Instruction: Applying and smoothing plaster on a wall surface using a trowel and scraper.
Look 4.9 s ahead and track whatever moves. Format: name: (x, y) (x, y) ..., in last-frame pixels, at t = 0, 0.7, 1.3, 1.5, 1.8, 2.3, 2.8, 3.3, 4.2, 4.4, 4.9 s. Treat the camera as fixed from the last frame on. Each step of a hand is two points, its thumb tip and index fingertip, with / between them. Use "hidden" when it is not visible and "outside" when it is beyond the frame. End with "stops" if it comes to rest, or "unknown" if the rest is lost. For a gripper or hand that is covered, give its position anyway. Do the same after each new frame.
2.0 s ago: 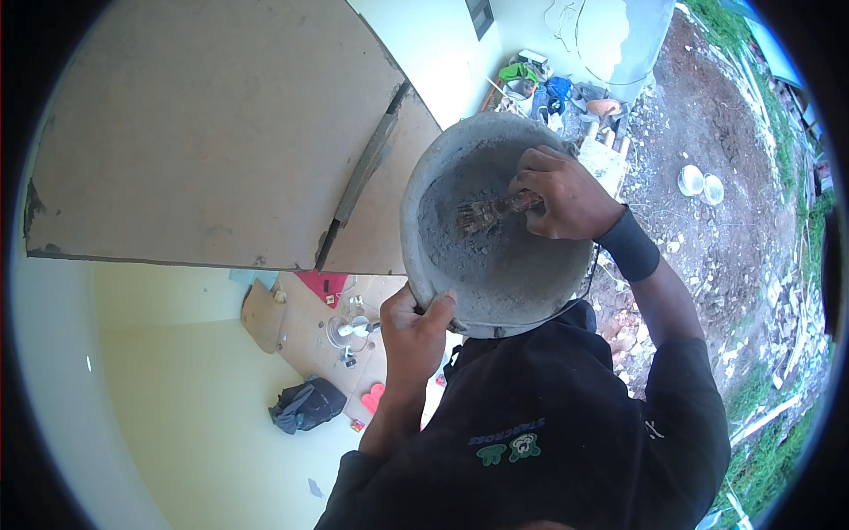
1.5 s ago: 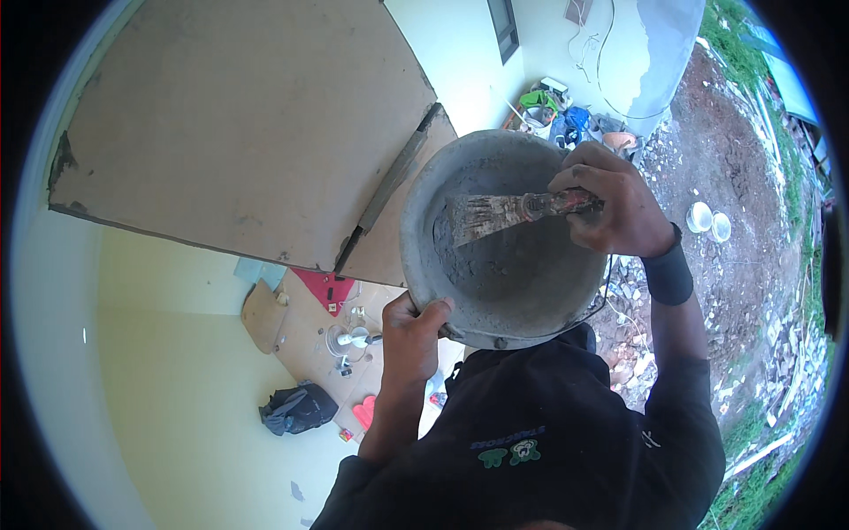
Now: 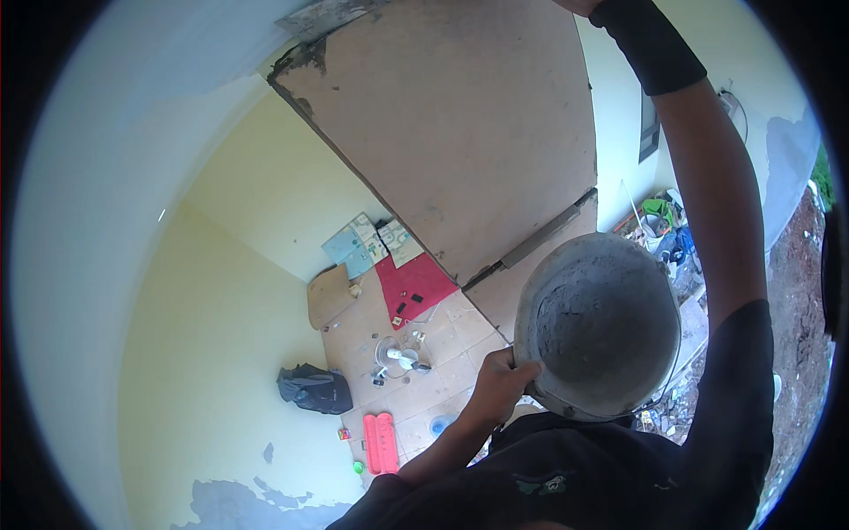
plaster-stained metal scraper: (338, 11) (346, 3) (364, 3) outside outside (357, 6) outside outside outside outside outside

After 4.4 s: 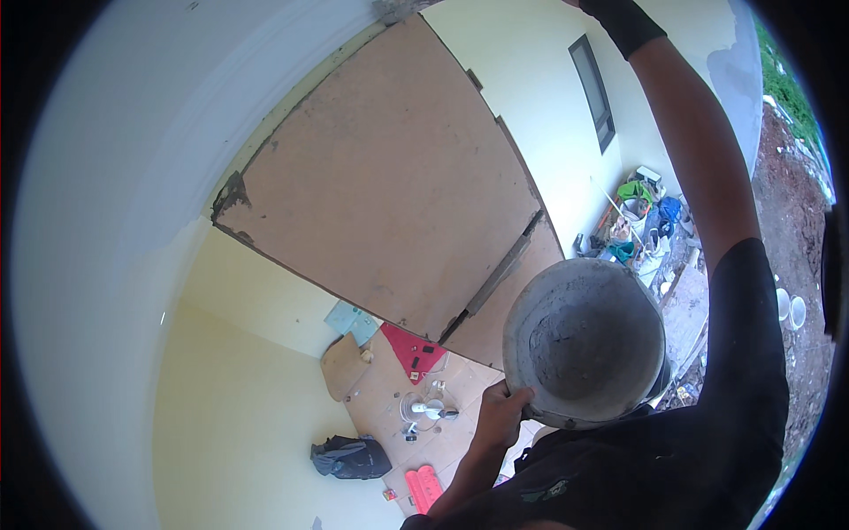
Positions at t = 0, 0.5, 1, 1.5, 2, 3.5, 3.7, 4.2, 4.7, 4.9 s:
light gray plaster bucket: (584, 343) (582, 343) (582, 347) (584, 346) (587, 346) (603, 375) (607, 374) (585, 380) stops
plaster-stained metal scraper: (401, 8) (256, 134) (333, 60) (319, 75) (305, 91) (632, 389) (635, 389) hidden hidden hidden
left hand: (530, 390)/(534, 383) (534, 392)/(538, 384) (532, 393)/(537, 384) (534, 391)/(538, 383) (534, 393)/(538, 385) (570, 397)/(569, 402) (569, 395)/(569, 399) (556, 398)/(556, 402) (546, 398)/(548, 402) (549, 397)/(550, 400)
right hand: outside (305, 74)/(316, 85) outside/(420, 13) outside (350, 44)/(352, 51) (645, 397)/(648, 383) (644, 359)/(653, 328) (403, 273)/(372, 212) (409, 273)/(381, 216) (407, 263)/(381, 204)

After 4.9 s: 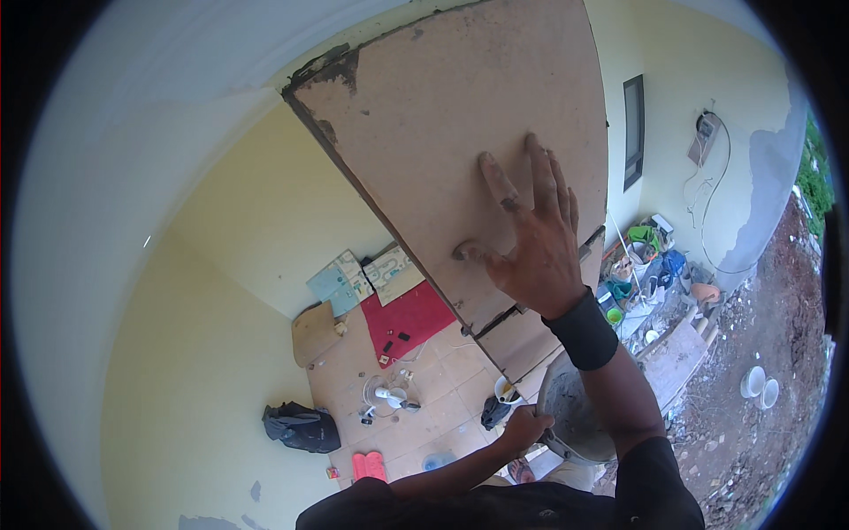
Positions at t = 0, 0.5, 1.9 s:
light gray plaster bucket: (584, 408) (581, 413) (680, 358)
left hand: (551, 420)/(549, 423) (546, 427)/(544, 430) (457, 478)/(447, 471)
right hand: (475, 246)/(478, 169) (495, 260)/(492, 186) (674, 383)/(671, 385)

